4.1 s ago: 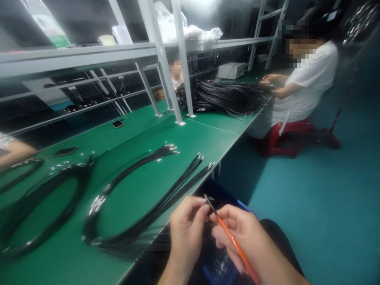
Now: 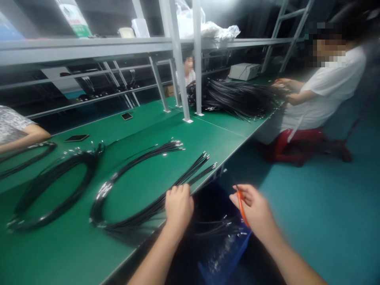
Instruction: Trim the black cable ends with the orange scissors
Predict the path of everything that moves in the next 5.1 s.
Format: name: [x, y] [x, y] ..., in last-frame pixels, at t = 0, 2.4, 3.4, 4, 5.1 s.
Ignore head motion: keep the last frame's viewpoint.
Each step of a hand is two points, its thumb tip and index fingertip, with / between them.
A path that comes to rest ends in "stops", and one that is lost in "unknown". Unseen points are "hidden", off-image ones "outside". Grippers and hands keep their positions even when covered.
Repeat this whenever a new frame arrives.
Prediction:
orange scissors: [241, 206] [251, 231] [233, 218] [235, 217] [229, 204]
black cable: hidden [227, 233] [216, 210] [219, 210] [211, 200]
left hand: [240, 197]/[243, 195] [273, 217]/[273, 212] [268, 202]/[270, 208] [271, 203]/[269, 205] [266, 205]/[264, 210]
right hand: [283, 196]/[286, 190] [276, 207]/[283, 195] [275, 204]/[278, 195] [276, 203]/[279, 194] [271, 193]/[276, 186]

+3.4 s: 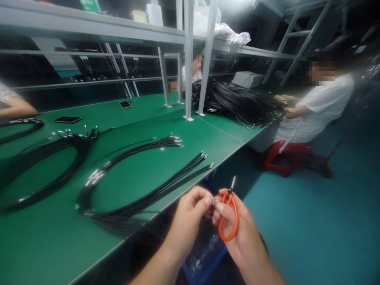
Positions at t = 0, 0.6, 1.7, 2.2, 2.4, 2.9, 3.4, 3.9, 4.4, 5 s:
orange scissors: [229, 212] [231, 211] [227, 197] [224, 195] [232, 199] [222, 196] [226, 225] stops
black cable: [213, 203] [216, 202] [209, 191] [207, 190] [207, 188] [208, 193] [201, 181] [208, 185] stops
left hand: [266, 199]/[268, 205] [270, 200]/[267, 203] [263, 202]/[261, 207] [259, 201]/[258, 205] [260, 201]/[257, 205] [266, 207]/[264, 207] [253, 195]/[253, 194] [259, 200]/[260, 202] [259, 199]/[261, 199] [259, 200]/[260, 202]
right hand: [272, 202]/[275, 194] [273, 201]/[276, 193] [271, 191]/[274, 185] [267, 195]/[275, 186] [271, 199]/[280, 187] [269, 205]/[269, 196] [261, 231]/[262, 217] [257, 219]/[259, 214] [260, 218]/[261, 218] [257, 222]/[260, 218]

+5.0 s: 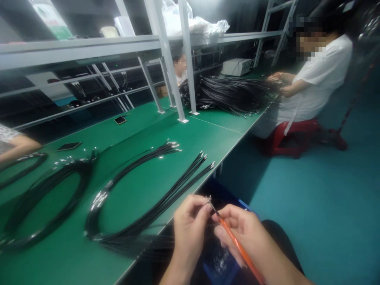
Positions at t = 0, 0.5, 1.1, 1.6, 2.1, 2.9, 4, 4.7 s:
orange scissors: [232, 236] [238, 229] [233, 217] [244, 236] [260, 218] [258, 215] [243, 203] [249, 216]
black cable: [208, 201] [209, 199] [218, 208] [207, 208] [193, 194] hidden hidden hidden
black cable: hidden hidden hidden hidden hidden hidden [201, 192] [230, 198]
left hand: [262, 206]/[264, 209] [263, 205]/[264, 206] [271, 211]/[273, 216] [261, 209]/[261, 210] [256, 197]/[258, 194] [252, 190]/[253, 186] [248, 190]/[248, 190] [282, 202]/[285, 204]
right hand: [264, 230]/[267, 225] [273, 223]/[277, 212] [273, 206]/[279, 195] [285, 240]/[273, 232] [294, 203]/[287, 195] [298, 201]/[294, 194] [283, 187]/[286, 179] [294, 205]/[296, 196]

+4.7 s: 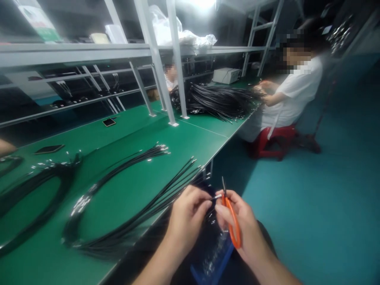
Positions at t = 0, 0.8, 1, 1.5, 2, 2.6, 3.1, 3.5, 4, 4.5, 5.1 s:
orange scissors: [230, 215] [228, 212] [226, 212] [221, 215] [220, 220] [218, 219] [213, 214] [211, 209] [211, 210] [203, 212] [211, 240]
black cable: [213, 199] [210, 206] [209, 207] [204, 207] [201, 211] [196, 211] [196, 206] [190, 205] [191, 205] [191, 206] [185, 202]
left hand: [261, 201]/[264, 203] [258, 211]/[261, 218] [258, 213]/[260, 219] [256, 211]/[255, 211] [252, 204]/[253, 211] [243, 204]/[245, 200] [246, 209]/[248, 208] [246, 208]/[245, 213] [244, 207]/[242, 212] [246, 211]/[244, 214] [241, 205]/[240, 206]
right hand: [271, 203]/[274, 195] [262, 199]/[270, 191] [261, 200]/[269, 192] [257, 204]/[263, 195] [256, 207]/[261, 197] [254, 204]/[259, 195] [252, 201]/[257, 192] [251, 196]/[255, 190] [251, 198]/[258, 190] [249, 209]/[248, 200] [244, 239]/[248, 229]

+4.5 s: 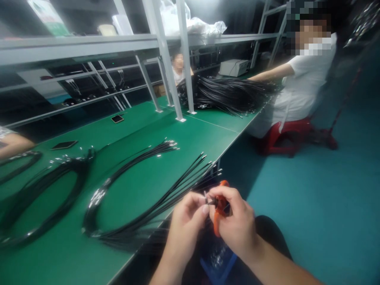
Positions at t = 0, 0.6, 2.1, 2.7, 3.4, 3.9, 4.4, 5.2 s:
orange scissors: [219, 206] [228, 234] [233, 234] [243, 226] [230, 209] [240, 207] [236, 209] [243, 226]
black cable: [207, 200] [201, 196] [210, 199] [213, 195] [216, 202] [222, 207] [221, 204] [210, 204]
left hand: [263, 206]/[260, 209] [256, 200]/[256, 201] [262, 205]/[263, 206] [263, 200]/[264, 202] [265, 205]/[266, 210] [269, 209]/[273, 212] [269, 207]/[270, 215] [261, 206]/[259, 211]
right hand: [264, 204]/[265, 195] [262, 234]/[265, 224] [263, 228]/[270, 224] [272, 219]/[280, 213] [267, 203]/[275, 190] [279, 192]/[287, 185] [275, 196]/[283, 188] [287, 227]/[277, 224]

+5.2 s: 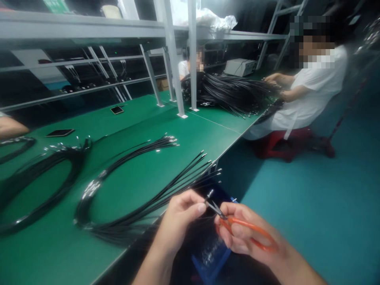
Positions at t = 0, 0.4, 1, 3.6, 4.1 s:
orange scissors: [240, 226] [254, 213] hidden hidden [229, 214]
black cable: hidden hidden [204, 183] [216, 224] [207, 200]
left hand: [261, 206]/[258, 210] [265, 202]/[268, 205] [250, 191]/[254, 189] [271, 207]/[270, 209] [262, 196]/[260, 201]
right hand: [288, 230]/[276, 225] [294, 200]/[287, 194] unknown

